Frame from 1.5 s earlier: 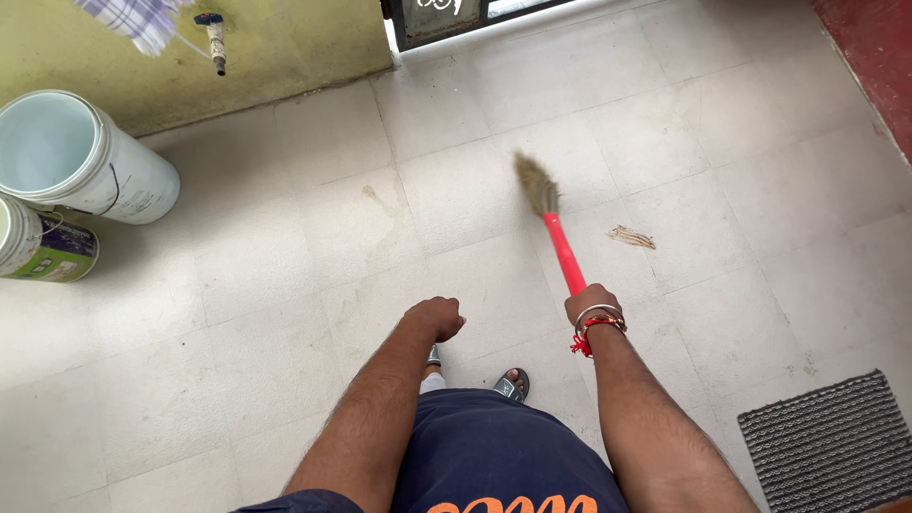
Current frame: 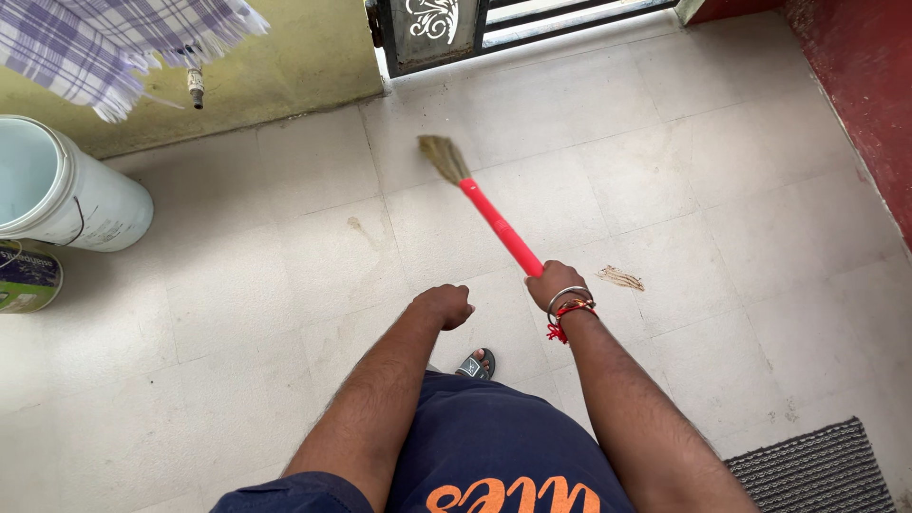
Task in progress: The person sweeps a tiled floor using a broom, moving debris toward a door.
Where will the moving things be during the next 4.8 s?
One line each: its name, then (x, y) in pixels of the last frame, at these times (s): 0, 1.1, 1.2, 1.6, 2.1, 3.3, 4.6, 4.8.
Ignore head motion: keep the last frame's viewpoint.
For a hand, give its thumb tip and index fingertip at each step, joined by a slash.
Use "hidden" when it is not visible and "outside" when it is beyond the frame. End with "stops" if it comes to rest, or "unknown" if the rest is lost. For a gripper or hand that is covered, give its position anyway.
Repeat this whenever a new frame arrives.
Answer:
grass broom with red handle: (480, 201) (404, 132) (392, 149) (475, 102) (469, 84) (577, 49) (543, 154) (567, 141)
left hand: (469, 307)/(459, 299) (415, 214)/(408, 211) (411, 213)/(405, 210) (413, 180)/(405, 180) (444, 129)/(437, 129) (507, 98)/(501, 96) (489, 130)/(490, 134) (487, 135)/(486, 138)
right hand: (528, 281)/(543, 279) (461, 200)/(479, 200) (457, 203)/(473, 200) (502, 160)/(521, 166) (526, 128)/(539, 130) (585, 117)/(604, 136) (536, 221)/(541, 247) (543, 216)/(546, 246)

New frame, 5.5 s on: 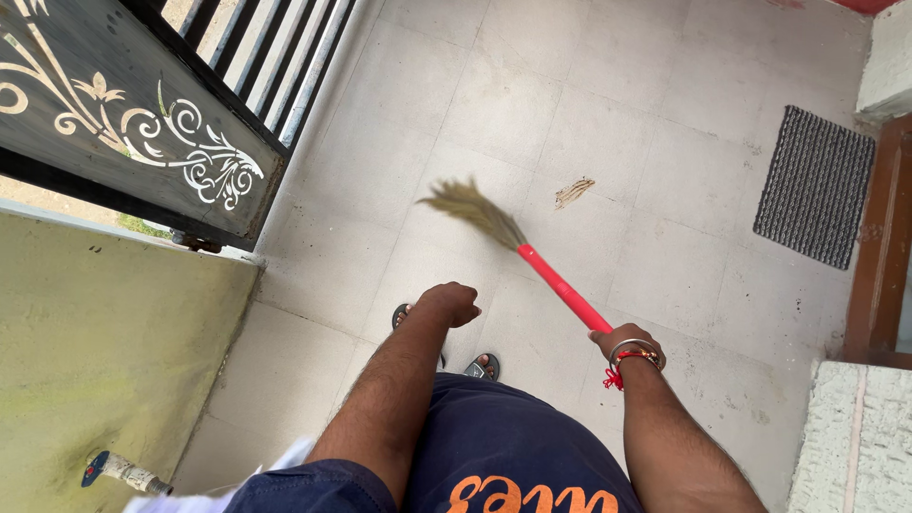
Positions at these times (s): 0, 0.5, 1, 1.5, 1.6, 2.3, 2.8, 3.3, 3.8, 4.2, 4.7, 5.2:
grass broom with red handle: (532, 256) (589, 272) (505, 196) (510, 233) (485, 235) (538, 194) (571, 252) (684, 261) (660, 230) (761, 221) (746, 281) (791, 230)
left hand: (476, 311)/(467, 303) (480, 321)/(471, 312) (508, 241)/(504, 282) (497, 248)/(487, 276) (484, 246)/(480, 276) (536, 255)/(522, 245) (582, 288)/(561, 295) (657, 317)/(641, 298) (672, 292)/(643, 287) (729, 269)/(703, 258) (750, 302)/(723, 306) (767, 281)/(740, 285)
right hand: (589, 335)/(612, 353) (573, 320)/(571, 324) (513, 245)/(504, 257) (487, 256)/(478, 261) (474, 251)/(465, 263) (519, 238)/(500, 249) (560, 273)/(544, 278) (638, 293)/(616, 300) (640, 278)/(617, 284) (704, 257)/(678, 262) (698, 303)/(678, 299) (780, 286)/(754, 281)

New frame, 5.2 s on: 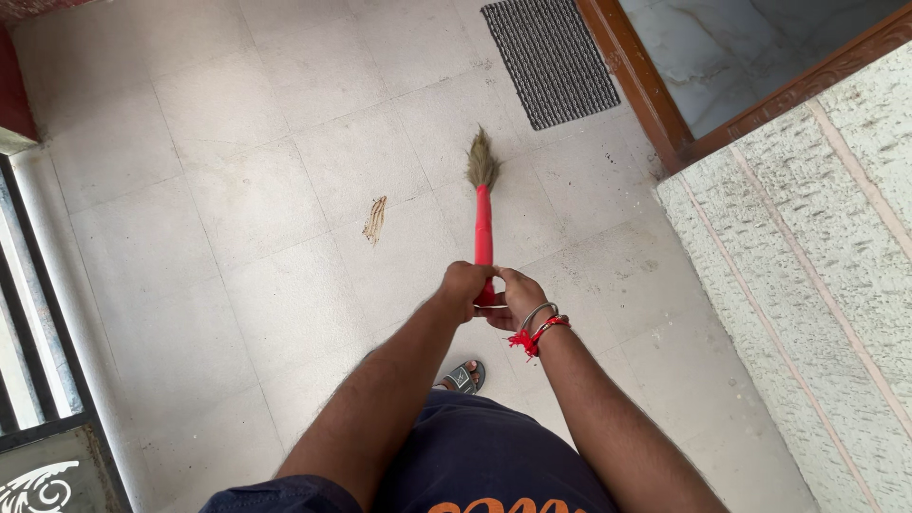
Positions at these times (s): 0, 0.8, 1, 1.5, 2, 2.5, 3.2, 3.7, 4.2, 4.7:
grass broom with red handle: (483, 209) (421, 191) (383, 145) (467, 122) (451, 142) (538, 132) (496, 110) (461, 96) (454, 45) (425, 54)
left hand: (499, 268)/(492, 276) (388, 253)/(381, 247) (379, 225)/(366, 220) (405, 207)/(394, 190) (413, 196)/(406, 195) (461, 193)/(455, 178) (457, 171)/(448, 168) (422, 155)/(414, 152) (411, 117)/(405, 116) (390, 104)/(384, 103)
right hand: (505, 270)/(492, 272) (499, 207)/(490, 234) (484, 199)/(479, 226) (486, 220)/(499, 241) (511, 208)/(523, 232) (541, 195)/(551, 218) (565, 178)/(569, 198) (537, 151)/(543, 170) (502, 123)/(509, 146) (477, 105)/(484, 128)

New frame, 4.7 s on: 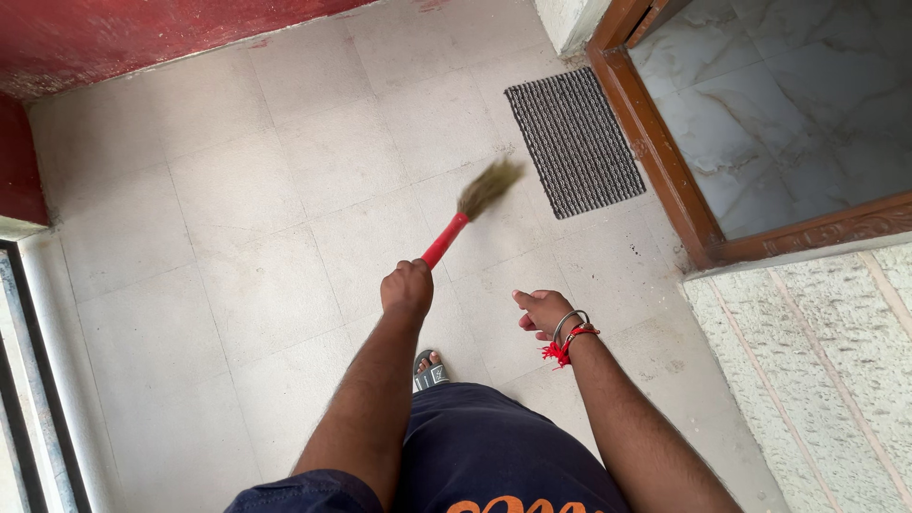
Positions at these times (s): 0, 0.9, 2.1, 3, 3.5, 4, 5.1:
grass broom with red handle: (457, 224) (443, 271) (453, 324) (461, 276) (473, 279) (500, 254) (489, 249)
left hand: (419, 278)/(411, 272) (396, 328)/(389, 319) (431, 394)/(420, 388) (470, 322)/(454, 316) (508, 308)/(509, 329) (422, 352)/(412, 349) (521, 289)/(507, 299)
right hand: (515, 294)/(520, 309) (502, 312)/(511, 326) (555, 376)/(561, 383) (521, 337)/(528, 349) (501, 294)/(490, 312) (525, 313)/(527, 321) (535, 271)/(537, 294)

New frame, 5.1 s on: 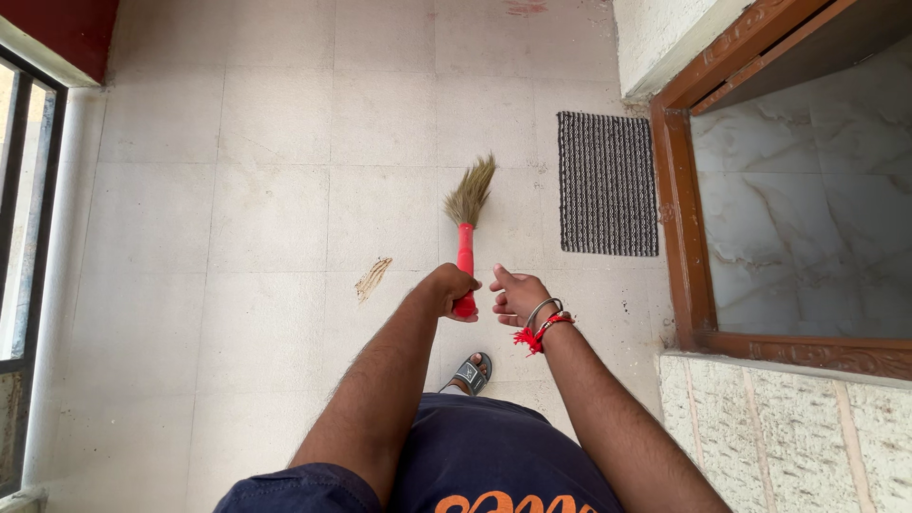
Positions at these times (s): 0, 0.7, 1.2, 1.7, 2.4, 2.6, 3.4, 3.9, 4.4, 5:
grass broom with red handle: (466, 235) (496, 255) (421, 159) (479, 169) (449, 90) (485, 115) (525, 99) (559, 65) (484, 51) outside
left hand: (481, 283)/(466, 289) (451, 299)/(447, 289) (410, 218)/(402, 226) (415, 210)/(422, 203) (424, 157)/(424, 157) (439, 166)/(444, 164) (535, 134)/(535, 153) (485, 142)/(474, 141) (460, 110)/(450, 115) (469, 91)/(461, 93)
right hand: (495, 266)/(491, 290) (526, 267)/(527, 289) (511, 218)/(512, 243) (485, 182)/(486, 209) (502, 166)/(503, 192) (506, 151)/(507, 178) (536, 129)/(525, 149) (556, 123)/(560, 128) (491, 93)/(494, 101) (536, 34)/(538, 36)

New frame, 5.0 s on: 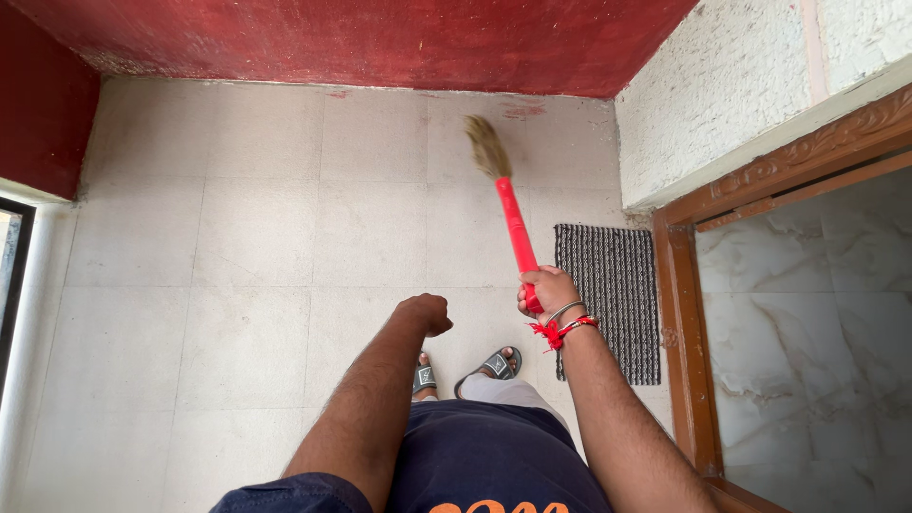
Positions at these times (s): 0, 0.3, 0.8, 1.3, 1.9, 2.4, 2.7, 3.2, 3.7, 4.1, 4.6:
grass broom with red handle: (509, 204) (576, 229) (550, 187) (604, 196) (574, 150) (588, 162) (632, 137) (663, 159) (671, 131) (638, 102) (631, 101)
left hand: (446, 323)/(438, 314) (463, 312)/(455, 302) (594, 222)/(586, 265) (620, 229)/(617, 253) (625, 195)/(621, 205) (648, 191)/(634, 201) (679, 179)/(669, 188) (697, 177)/(693, 196) (699, 154)/(698, 169) (683, 131)/(678, 142) (663, 115)/(663, 128)
right hand: (521, 276)/(524, 273) (560, 273)/(562, 277) (566, 249)/(563, 258) (590, 242)/(578, 247) (592, 212)/(583, 213) (607, 209)/(597, 210) (641, 198)/(628, 194) (654, 195)/(640, 202) (658, 176)/(648, 183) (644, 159)/(634, 166) (632, 148)/(625, 159)

